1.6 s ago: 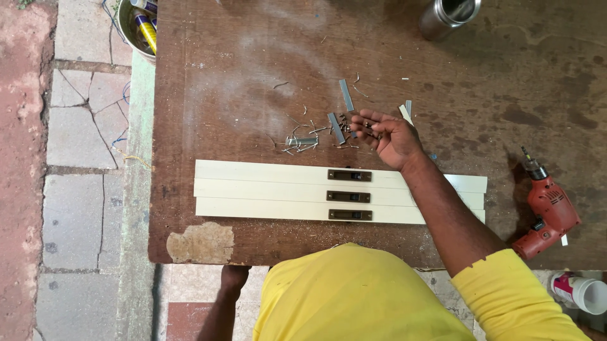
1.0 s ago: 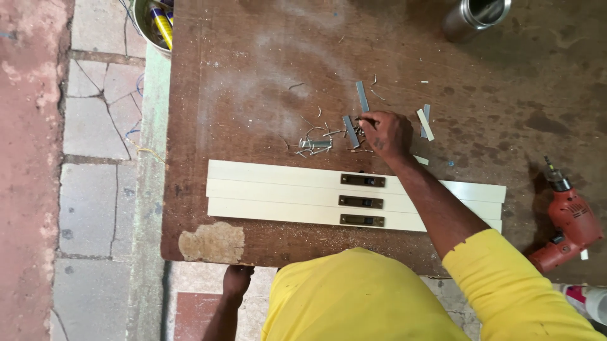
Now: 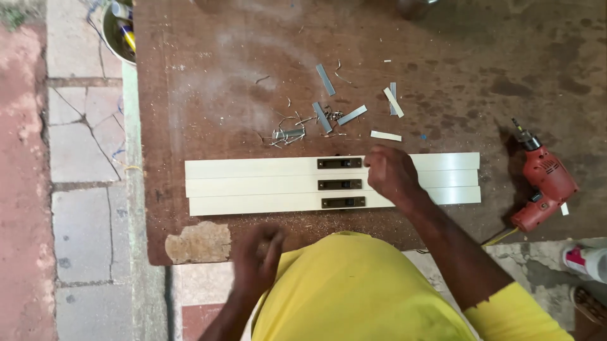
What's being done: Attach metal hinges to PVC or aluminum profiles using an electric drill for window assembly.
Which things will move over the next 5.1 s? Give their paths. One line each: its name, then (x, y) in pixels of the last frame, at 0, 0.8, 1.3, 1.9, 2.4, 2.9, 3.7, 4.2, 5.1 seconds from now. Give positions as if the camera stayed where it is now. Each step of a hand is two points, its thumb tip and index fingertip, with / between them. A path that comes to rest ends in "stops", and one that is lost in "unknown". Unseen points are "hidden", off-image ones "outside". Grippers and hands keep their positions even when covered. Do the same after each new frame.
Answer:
handful of small dark screws: hidden (320, 195) (298, 208) (291, 209) (295, 209) (287, 212) (287, 209) (284, 211) (281, 212)
left hand: (279, 237)/(281, 230) (316, 184)/(330, 178) (293, 195)/(307, 188) (286, 196)/(300, 189) (290, 196)/(304, 189) (283, 199)/(296, 192) (283, 197)/(295, 191) (280, 199)/(291, 193) (278, 199)/(289, 193)
right hand: (372, 166)/(367, 165) (392, 172)/(393, 165) (356, 168)/(355, 167) (384, 161)/(384, 160) (353, 169)/(353, 162) (355, 162)/(358, 160) (348, 163)/(352, 156) (347, 160)/(348, 157) (366, 152)/(359, 154)

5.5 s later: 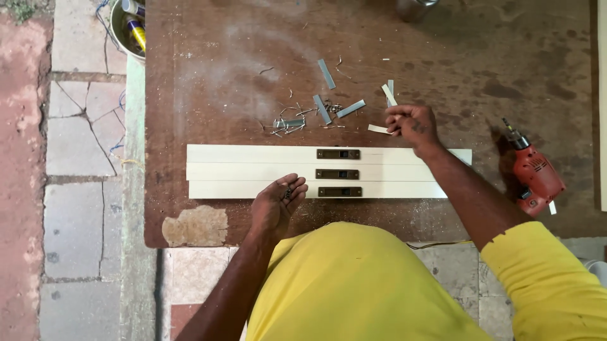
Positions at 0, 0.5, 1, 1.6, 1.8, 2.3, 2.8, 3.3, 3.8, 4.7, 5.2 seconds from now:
red electric drill: (537, 173) (537, 173) (537, 173) (554, 175) (546, 168) (513, 183) (448, 213) (430, 222) (433, 228) (434, 196) (378, 181)
handful of small dark screws: (287, 193) (295, 194) (296, 194) (301, 201) (300, 201) hidden hidden hidden hidden hidden hidden
left hand: (282, 184)/(294, 177) (290, 187)/(301, 178) (290, 187)/(302, 178) (298, 185)/(311, 178) (299, 189)/(307, 179) (319, 182)/(324, 177) (317, 159)/(324, 157) (314, 153)/(324, 160) (318, 154)/(327, 158) (332, 170)/(329, 162) (331, 171)/(326, 162)
right hand: (393, 114)/(387, 115) (413, 113)/(413, 116) (438, 108)/(426, 110) (524, 203)/(558, 203) (535, 193)/(538, 191) unknown

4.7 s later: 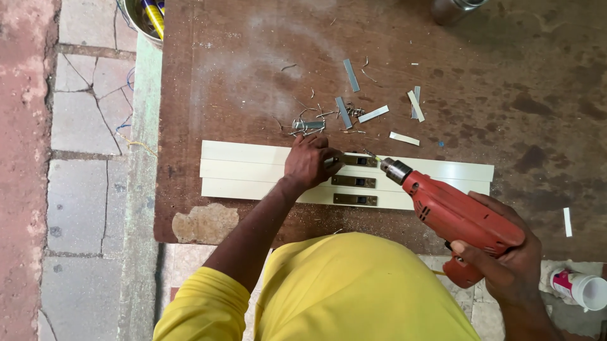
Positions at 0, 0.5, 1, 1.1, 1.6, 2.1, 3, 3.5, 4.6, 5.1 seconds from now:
red electric drill: (455, 213) (393, 188) (385, 183) (380, 180) (366, 178) (363, 176) (349, 171) (347, 176) (478, 235) (453, 221)
left hand: (343, 167)/(339, 158) (341, 167)/(337, 158) (340, 170)/(337, 160) (341, 169)/(337, 160) (347, 177)/(339, 171) (350, 179)/(341, 174) (346, 173)/(339, 170) (344, 173)/(337, 170) (293, 176)/(294, 166) (294, 171)/(298, 166)
right hand: (459, 245)/(477, 198) (401, 223)/(409, 176) (396, 217)/(401, 171) (393, 214)/(397, 166) (405, 207)/(375, 163) (412, 202)/(368, 165) (397, 195)/(354, 161) (389, 195)/(350, 164) (460, 249)/(485, 212) (440, 236)/(458, 199)

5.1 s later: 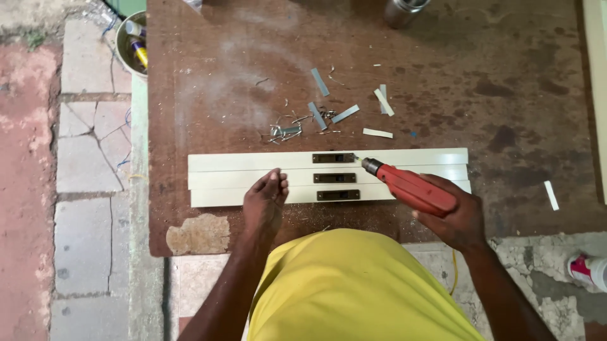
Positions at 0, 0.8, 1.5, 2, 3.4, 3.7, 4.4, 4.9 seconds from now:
red electric drill: (414, 189) (422, 207) (444, 209) hidden (389, 160) (385, 153) (384, 158) (383, 160)
left hand: (275, 175)/(279, 171) (313, 149)/(321, 153) (333, 148)/(344, 158) (362, 168)/(356, 154) (350, 168)/(342, 162) stops
right hand: (417, 215)/(426, 178) (429, 236)/(436, 188) (466, 226)/(477, 184) unknown

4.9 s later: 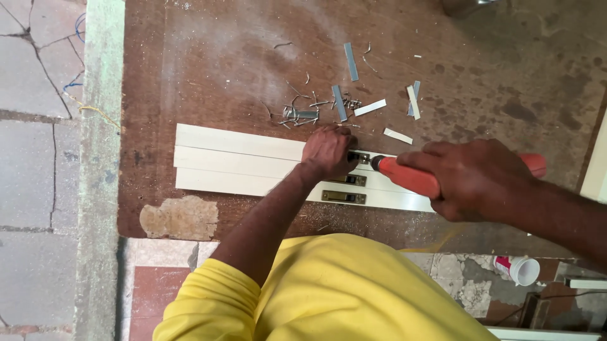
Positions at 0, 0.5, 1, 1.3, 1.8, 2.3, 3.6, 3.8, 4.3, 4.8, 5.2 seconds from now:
red electric drill: (410, 176) (426, 183) (489, 252) (493, 253) (485, 260) (467, 265) (464, 266) (460, 267) (459, 273) (459, 274) (485, 265)
cream window profile with latch: (355, 156) (355, 156) (356, 154) (381, 148) (395, 157) stops
cream window profile with latch: (345, 179) (345, 179) (351, 177) (376, 170) (388, 178) stops
cream window profile with latch: (335, 197) (335, 197) (350, 197) (377, 190) (393, 198) stops
left hand: (356, 160)/(352, 147) (355, 158)/(354, 131) (306, 206)/(306, 135) (333, 195)/(328, 125) (348, 171)/(353, 157) (348, 173)/(352, 164) (369, 167)/(370, 174) (370, 171)/(371, 178) (373, 177)/(371, 185) (369, 180)/(373, 186) (348, 165)/(344, 159)
right hand: (438, 194)/(397, 160) (455, 216)/(428, 171) (480, 277)/(512, 243) (479, 279)/(514, 248) (476, 287)/(515, 255) (455, 291)/(486, 251) (452, 297)/(488, 259) (449, 298)/(485, 260) (450, 303)/(484, 266) (449, 304)/(481, 264) (465, 291)/(505, 259)

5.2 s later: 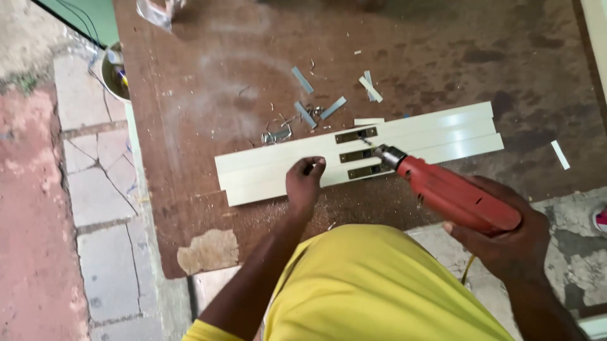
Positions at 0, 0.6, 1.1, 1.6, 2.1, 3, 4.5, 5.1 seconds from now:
red electric drill: (455, 194) (458, 195) (415, 188) (391, 179) (380, 167) (369, 169) (468, 213) (444, 215)
left hand: (323, 162)/(322, 159) (343, 170)/(336, 164) (342, 171)/(336, 169) (342, 171)/(336, 169) (344, 174)/(337, 173) (345, 178)/(338, 177) (331, 167)/(332, 162) (333, 167)/(335, 163)
right hand: (448, 227)/(472, 182) (457, 221)/(477, 180) (419, 214)/(429, 169) (399, 204)/(397, 162) (388, 188)/(380, 151) (400, 186)/(360, 159) (472, 247)/(485, 195) (447, 247)/(459, 200)

